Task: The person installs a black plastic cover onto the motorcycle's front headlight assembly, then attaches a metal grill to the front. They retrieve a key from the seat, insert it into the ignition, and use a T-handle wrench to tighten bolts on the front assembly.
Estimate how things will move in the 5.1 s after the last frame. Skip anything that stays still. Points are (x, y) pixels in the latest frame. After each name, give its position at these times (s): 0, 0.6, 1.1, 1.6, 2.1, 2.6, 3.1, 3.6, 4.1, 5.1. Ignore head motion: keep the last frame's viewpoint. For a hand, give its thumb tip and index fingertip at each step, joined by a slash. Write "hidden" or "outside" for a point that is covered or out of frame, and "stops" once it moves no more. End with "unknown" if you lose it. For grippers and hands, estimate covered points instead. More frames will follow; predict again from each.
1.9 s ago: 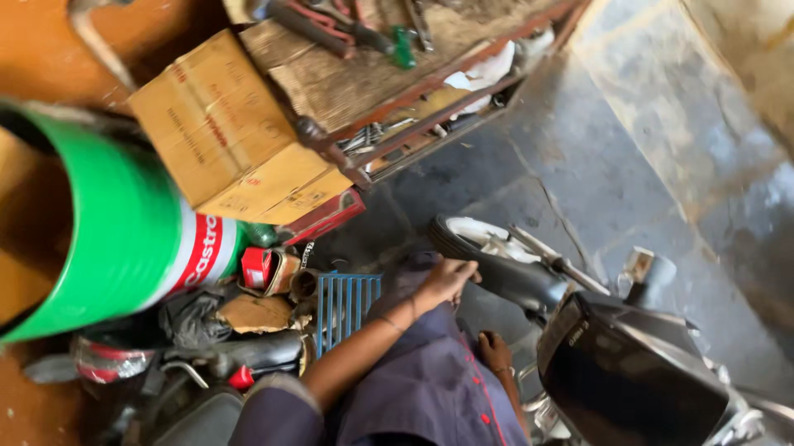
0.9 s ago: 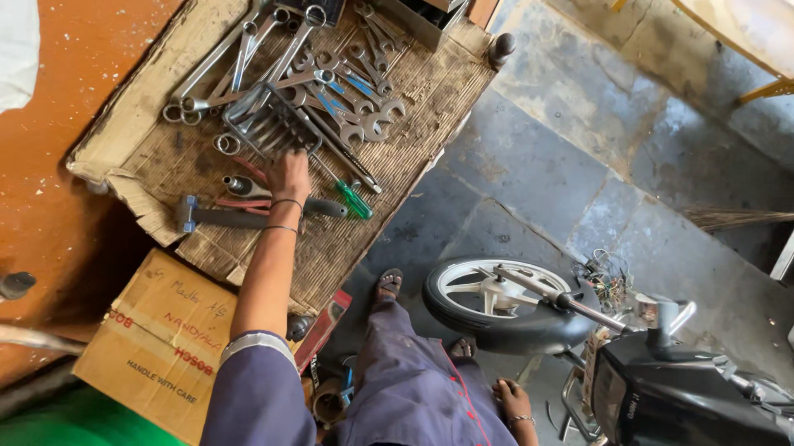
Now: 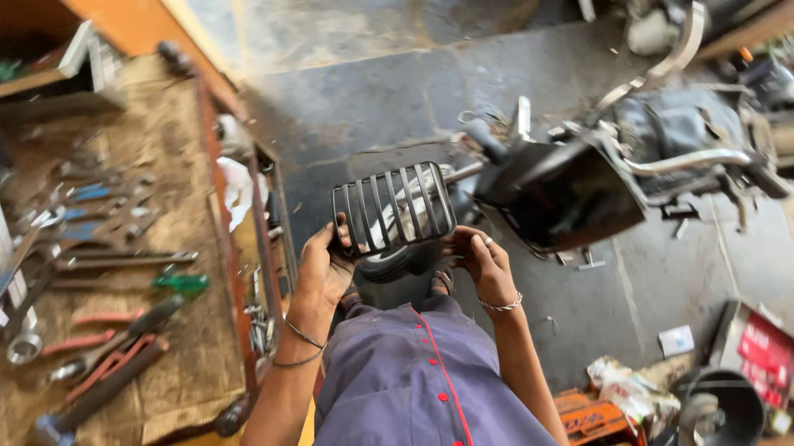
slatted metal headlight grill: (392, 209) (556, 264) (601, 279) (614, 277) (644, 242) (611, 193) (601, 199) (594, 224) (635, 194) (507, 221)
black plastic headlight cover: (558, 196) (558, 196) (558, 196) (558, 196) (558, 196) (505, 199) (507, 199) (483, 215) (477, 246) (463, 257)
left hand: (332, 221)/(343, 216) (471, 233)/(485, 239) (531, 244)/(534, 225) (558, 254)/(560, 221) (524, 244)/(514, 228) (462, 225)/(473, 211) (458, 208)/(480, 183) (448, 215)/(468, 198) (433, 235)/(457, 217) (431, 249)/(448, 238)
right hand: (476, 239)/(456, 231) (577, 278)/(566, 263) (597, 276)/(582, 276) (599, 279)/(583, 274) (662, 249)/(650, 251) (626, 177)/(601, 179) (612, 195)/(595, 197) (601, 230)/(584, 232) (657, 197)/(641, 206) (501, 264)/(492, 242)

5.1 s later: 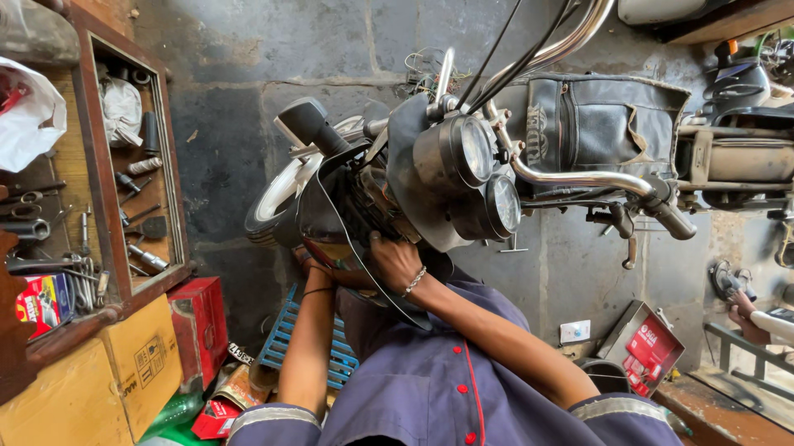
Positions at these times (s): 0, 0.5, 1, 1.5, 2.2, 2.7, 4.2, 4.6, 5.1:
black plastic headlight cover: (341, 235) (338, 231) (340, 231) (344, 227) (394, 208) (410, 194) (410, 190) (422, 190) (417, 202)
left hand: (311, 219)/(338, 208) (317, 219)/(343, 212) (324, 220)/(349, 214) (336, 218)/(360, 213) (357, 207)/(382, 203) (348, 190)/(371, 182) (335, 214)/(354, 189) (334, 209)/(359, 186) (325, 198)/(357, 180)
right hand: (377, 252)/(372, 225) (385, 247)/(382, 228) (384, 244)/(394, 236) (383, 249)/(385, 240) (462, 240)/(431, 252) (466, 223)/(478, 200) (485, 218)/(493, 209) (503, 219)/(511, 204) (480, 355)/(483, 348)

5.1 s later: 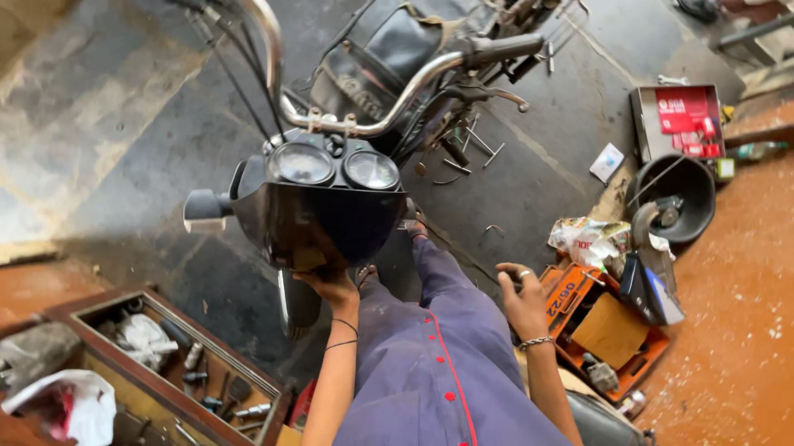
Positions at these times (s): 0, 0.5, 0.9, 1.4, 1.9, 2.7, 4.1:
black plastic headlight cover: (325, 227) (324, 220) (295, 215) (196, 157) (190, 139) (188, 142) (216, 133)
chrome motorcycle handlebar: (330, 123) (335, 130) (328, 129) (302, 103) (299, 101) (297, 97) (303, 91)
left hand: (290, 274)/(305, 238) (289, 279)/(298, 244) (250, 269)/(263, 237) (163, 196)/(200, 168) (153, 169)/(198, 147) (155, 164)/(194, 151) (142, 255)/(159, 239)
right hand: (500, 272)/(500, 264) (492, 74)/(511, 36) (498, 106)/(526, 81) (466, 177)/(515, 178) (444, 184)/(493, 195) (444, 195)/(481, 195) (536, 79)/(536, 84)

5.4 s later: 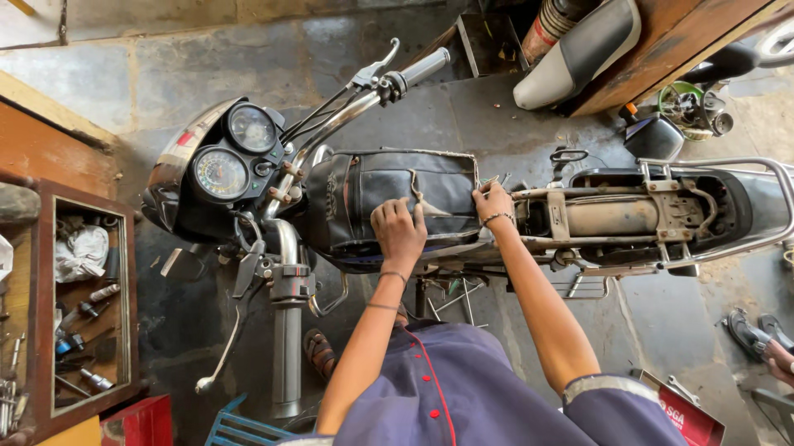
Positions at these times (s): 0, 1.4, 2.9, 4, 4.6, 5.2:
worn black fuel tank cover: (397, 198) (410, 186) (402, 200) stops
left hand: (420, 204)/(409, 202) (416, 181)/(407, 157) (404, 194)/(402, 171) (372, 188)/(385, 172) (377, 206)/(373, 193) (377, 207)/(370, 195)
right hand: (467, 184)/(478, 183) (469, 149)/(476, 147) (472, 190)/(482, 181) (407, 195)/(410, 185) (431, 225)/(428, 217) (428, 233)/(423, 228)

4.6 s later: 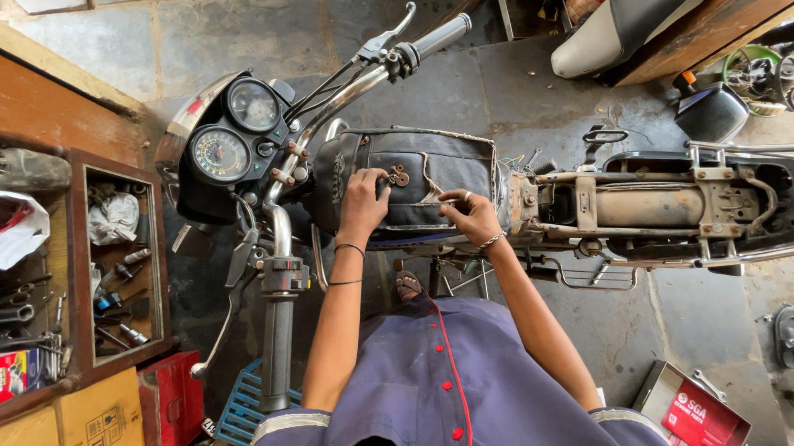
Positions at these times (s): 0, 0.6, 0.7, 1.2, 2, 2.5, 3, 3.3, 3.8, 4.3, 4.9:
small metal bolt: (386, 180) (382, 183) (379, 185) (377, 248) (387, 178) (389, 180) (360, 188) (353, 217) (374, 218) (388, 231) (394, 248)
small metal bolt: hidden hidden hidden hidden hidden hidden hidden (400, 167) (399, 170) (396, 225) (400, 242)
left hand: (388, 188)/(383, 175) (388, 188)/(381, 176) (387, 190)/(380, 175) (375, 243)/(379, 238) (390, 182)/(380, 168) (390, 184)/(387, 178) (373, 192)/(376, 175) (366, 208)/(372, 200) (380, 226)/(373, 213) (396, 238)/(386, 230) (403, 252)/(395, 242)
right hand: (444, 209)/(441, 200) (440, 217)/(436, 212) (440, 217)/(436, 212) (436, 221)/(432, 217) (415, 182)/(437, 179) (437, 176)/(446, 175) (435, 172)/(434, 165) (403, 168)/(398, 158) (402, 167)/(400, 158) (400, 218)/(398, 213) (401, 246)/(402, 239)

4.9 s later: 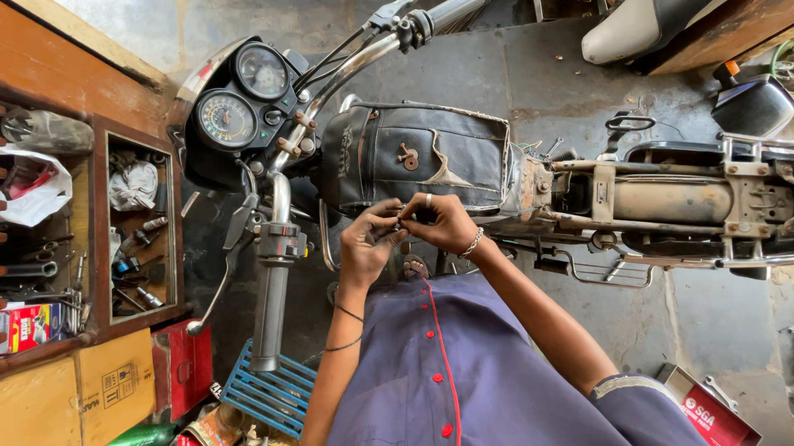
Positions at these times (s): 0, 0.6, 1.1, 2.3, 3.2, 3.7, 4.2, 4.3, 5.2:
small metal bolt: (396, 225) (386, 238) (396, 245) (397, 253) (341, 304) (243, 350) hidden hidden hidden
small metal bolt: (403, 221) (435, 217) (434, 238) (425, 241) (385, 257) (320, 293) (270, 277) (270, 262) (273, 221)
left hand: (405, 230)/(397, 220) (396, 242)/(388, 228) (405, 251)/(395, 238) (407, 258)/(391, 251) (317, 298)/(344, 293) (205, 349)/(245, 338) (150, 276)/(165, 286) (145, 243)/(156, 257) (206, 84)/(234, 125)
right hand: (405, 224)/(406, 217) (446, 224)/(430, 206) (439, 249)/(431, 231) (432, 245)/(422, 230) (392, 265)/(387, 246) (330, 291)/(319, 284) (274, 272)/(266, 270) (274, 260)/(268, 256) (269, 222)/(279, 217)

